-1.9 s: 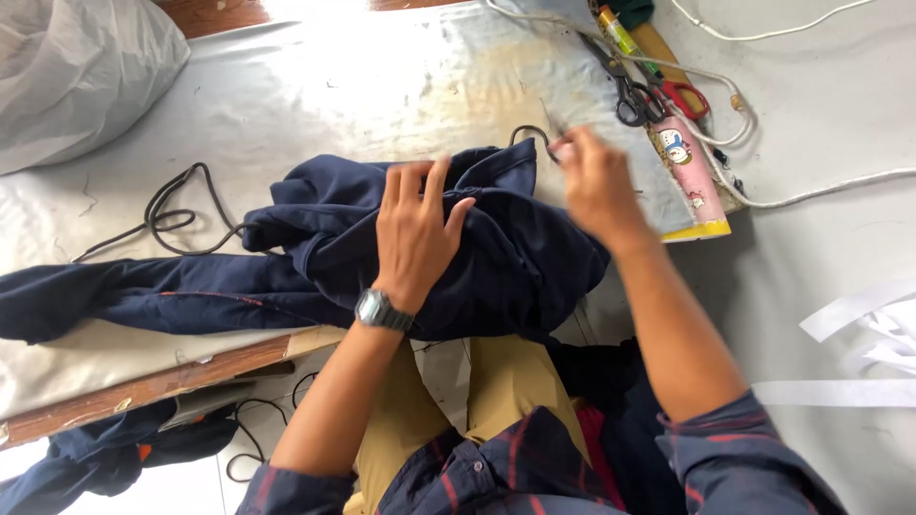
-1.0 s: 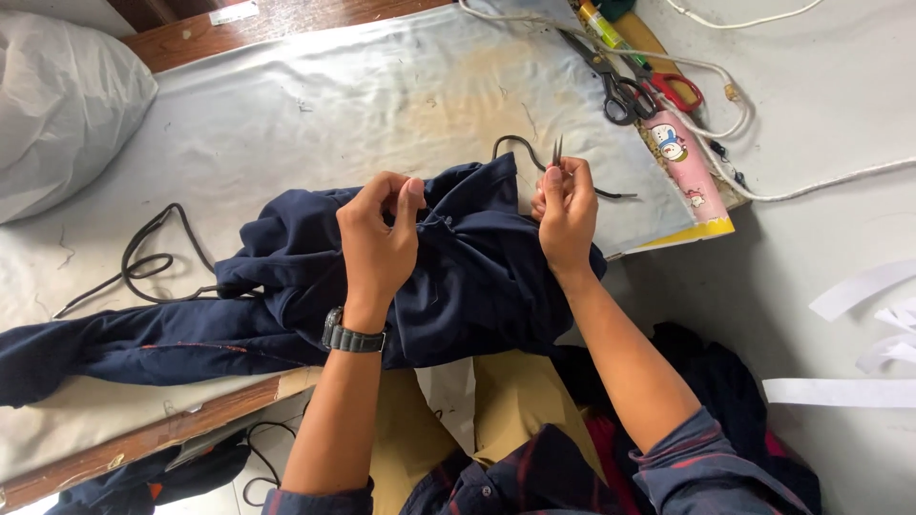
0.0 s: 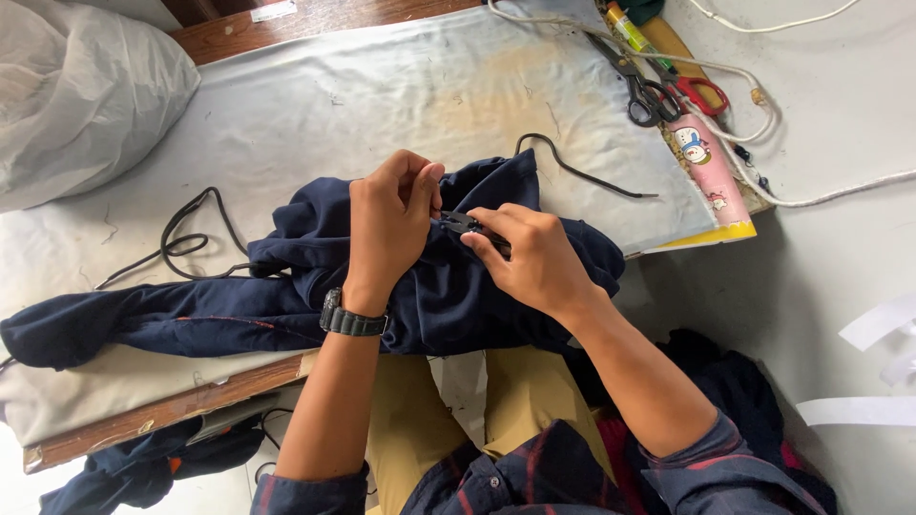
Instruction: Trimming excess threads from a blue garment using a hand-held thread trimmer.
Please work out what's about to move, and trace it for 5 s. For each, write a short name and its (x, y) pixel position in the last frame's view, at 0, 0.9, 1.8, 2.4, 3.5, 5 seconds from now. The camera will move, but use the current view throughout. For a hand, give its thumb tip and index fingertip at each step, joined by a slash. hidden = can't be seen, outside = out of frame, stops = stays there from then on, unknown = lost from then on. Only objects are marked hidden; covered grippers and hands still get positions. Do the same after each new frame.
small black thread trimmer: (471, 227) (555, 226) (518, 229) (514, 233) (469, 260) (493, 269)
left hand: (434, 165)/(443, 181) (463, 427)/(496, 363) (456, 232)/(450, 230) (457, 257)/(453, 250) (434, 250)/(430, 262) (442, 247)/(449, 252)
right hand: (464, 234)/(467, 214) (534, 223)/(541, 213) (504, 229)/(511, 221) (500, 235)/(506, 227) (467, 271)/(468, 251) (476, 261)/(478, 248)

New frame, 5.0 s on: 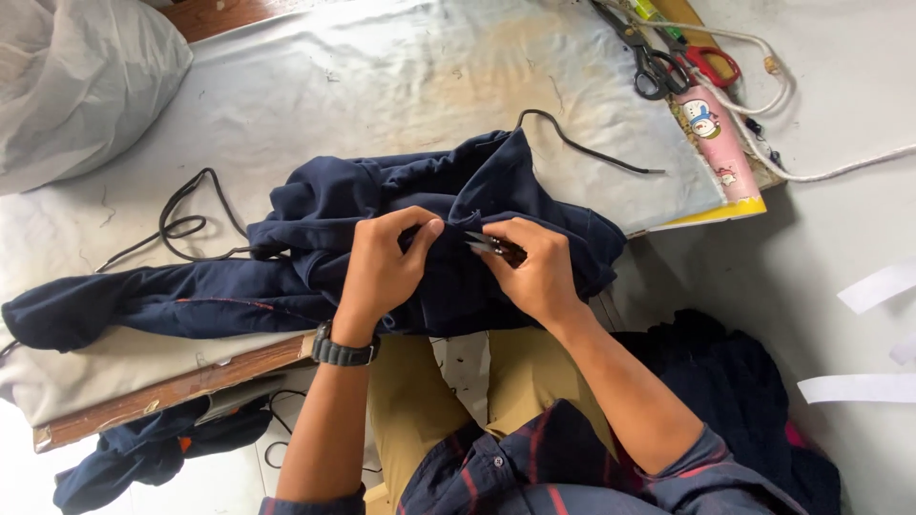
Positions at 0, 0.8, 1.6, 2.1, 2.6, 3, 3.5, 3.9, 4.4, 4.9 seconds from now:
navy blue hoodie: (437, 240) (408, 238) (405, 246) (407, 246) (403, 247) (403, 245) (406, 239) (407, 239) (400, 240) (397, 242)
small black thread trimmer: (494, 245) (508, 252) (425, 281) (421, 292) (511, 243) (536, 267) (489, 300) (451, 265) (481, 269) (453, 264)
left hand: (442, 222)/(448, 228) (326, 255)/(347, 244) (375, 286)/(372, 292) (377, 283)/(374, 295) (372, 287)/(368, 301) (451, 292)/(425, 254) (417, 256)/(411, 266) (422, 261)/(416, 275) (415, 278)/(412, 290) (417, 291)/(415, 309)
right hand: (477, 237)/(479, 224) (490, 245)/(498, 244) (419, 279)/(418, 278) (404, 295)/(395, 279) (454, 236)/(452, 243) (455, 277)/(474, 289) (483, 308)/(478, 290) (455, 279)/(454, 260) (475, 278)/(474, 257) (455, 269)/(458, 259)

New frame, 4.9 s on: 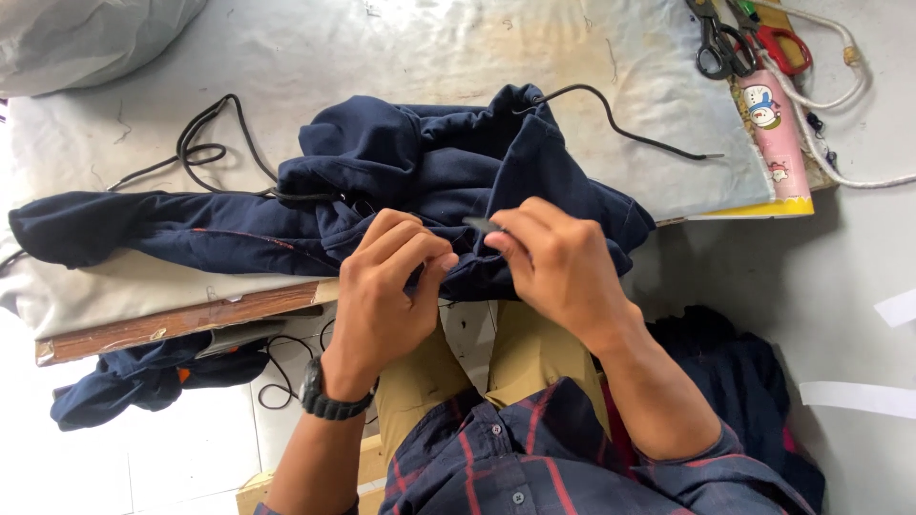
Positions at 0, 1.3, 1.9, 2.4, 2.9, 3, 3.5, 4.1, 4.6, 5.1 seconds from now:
navy blue hoodie: (429, 197) (428, 192) (431, 199) (431, 199) (436, 198) (432, 196) (448, 188) (452, 185) (438, 195) (437, 196)
small black thread trimmer: (490, 227) (481, 268) (544, 240) (493, 258) (527, 246) (533, 249) (503, 252) (491, 217) (515, 235) (552, 228)
left hand: (454, 249)/(449, 268) (454, 248)/(447, 264) (311, 374)/(270, 331) unknown
right hand: (491, 232)/(494, 222) (474, 279)/(470, 258) (527, 248)/(528, 227) (485, 266)/(482, 246) (514, 250)/(515, 233) (524, 252)/(527, 234) (495, 261)/(495, 237) (486, 220)/(487, 215) (485, 239)/(512, 234) (516, 230)/(534, 251)

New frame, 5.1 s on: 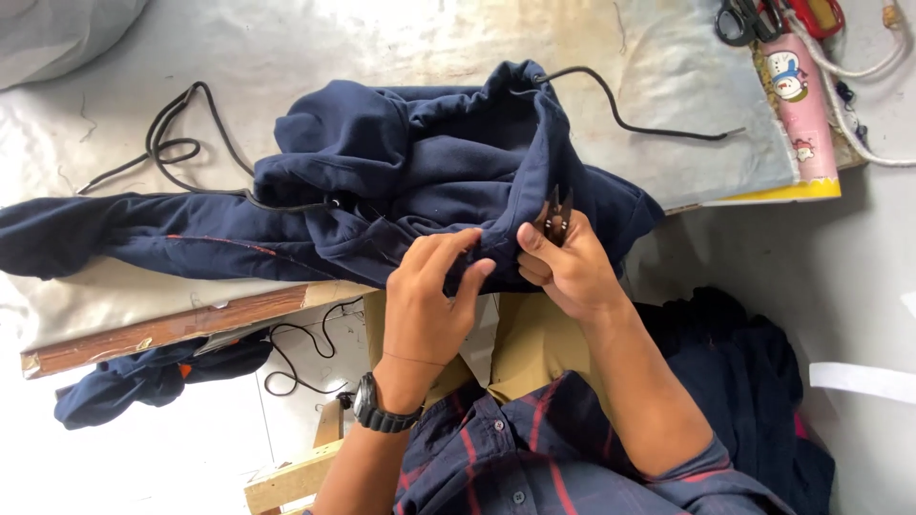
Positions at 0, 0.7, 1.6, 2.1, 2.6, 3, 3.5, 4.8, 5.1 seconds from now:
small black thread trimmer: (555, 220) (556, 223) (568, 176) (555, 185) (546, 188) (526, 181) (594, 174) (623, 207) (572, 247)
left hand: (490, 254)/(478, 230) (456, 233)/(458, 241) (491, 219)/(488, 209) (494, 146)/(495, 153) (504, 153)/(497, 170) (519, 161)/(509, 174) (483, 404)/(517, 357) (397, 250)/(384, 253) (395, 288)/(387, 301)
right hand: (516, 223)/(536, 246) (511, 231)/(524, 221) (513, 188)/(550, 166) (527, 182)/(531, 186) (539, 191)/(551, 171) (514, 179)/(529, 163) (566, 168)/(581, 155) (592, 191)/(613, 192) (537, 231)/(542, 230)

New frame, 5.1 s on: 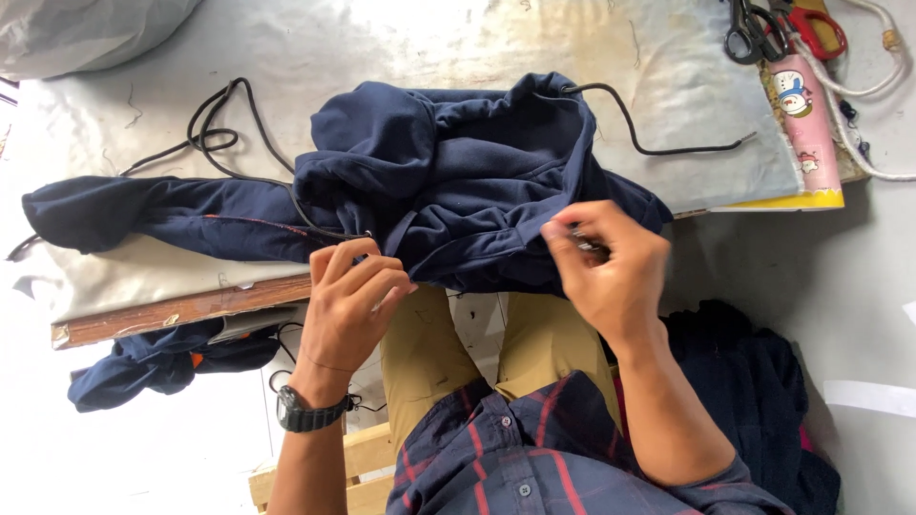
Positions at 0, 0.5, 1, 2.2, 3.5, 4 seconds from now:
small black thread trimmer: (584, 242) (500, 258) (460, 258) (430, 237) (394, 268) (394, 272)
left hand: (416, 275)/(407, 287) (358, 250)/(365, 257) (381, 250)/(387, 255) (364, 254)/(361, 275) (364, 253)/(367, 263) (367, 253)/(371, 266)
right hand: (550, 226)/(556, 225) (484, 259)/(490, 247) (449, 267)/(449, 246) (417, 245)/(422, 228) (386, 278)/(386, 253) (381, 278)/(375, 257)

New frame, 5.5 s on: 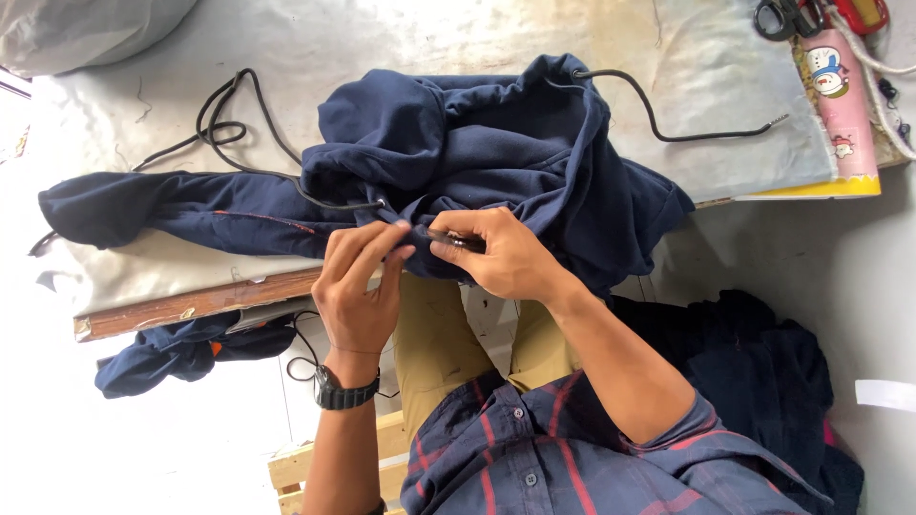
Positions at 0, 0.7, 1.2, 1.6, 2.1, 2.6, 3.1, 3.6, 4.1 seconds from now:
small black thread trimmer: (449, 239) (448, 241) (419, 269) (413, 269) (409, 269) (411, 270) (418, 265) (419, 262) (410, 267)
left hand: (412, 242)/(404, 224) (373, 236)/(380, 250) (373, 249)/(377, 266) (374, 251)/(377, 267) (377, 259)/(383, 275) (385, 269)/(388, 283) (379, 236)/(382, 241) (383, 233)/(383, 229) (371, 249)/(380, 255)
right hand: (433, 244)/(428, 255) (434, 257)/(436, 241) (421, 255)/(416, 290) (413, 255)/(413, 289) (410, 262)/(415, 289) (413, 265)/(417, 290) (419, 257)/(417, 285) (419, 252)/(415, 278) (408, 254)/(406, 280)

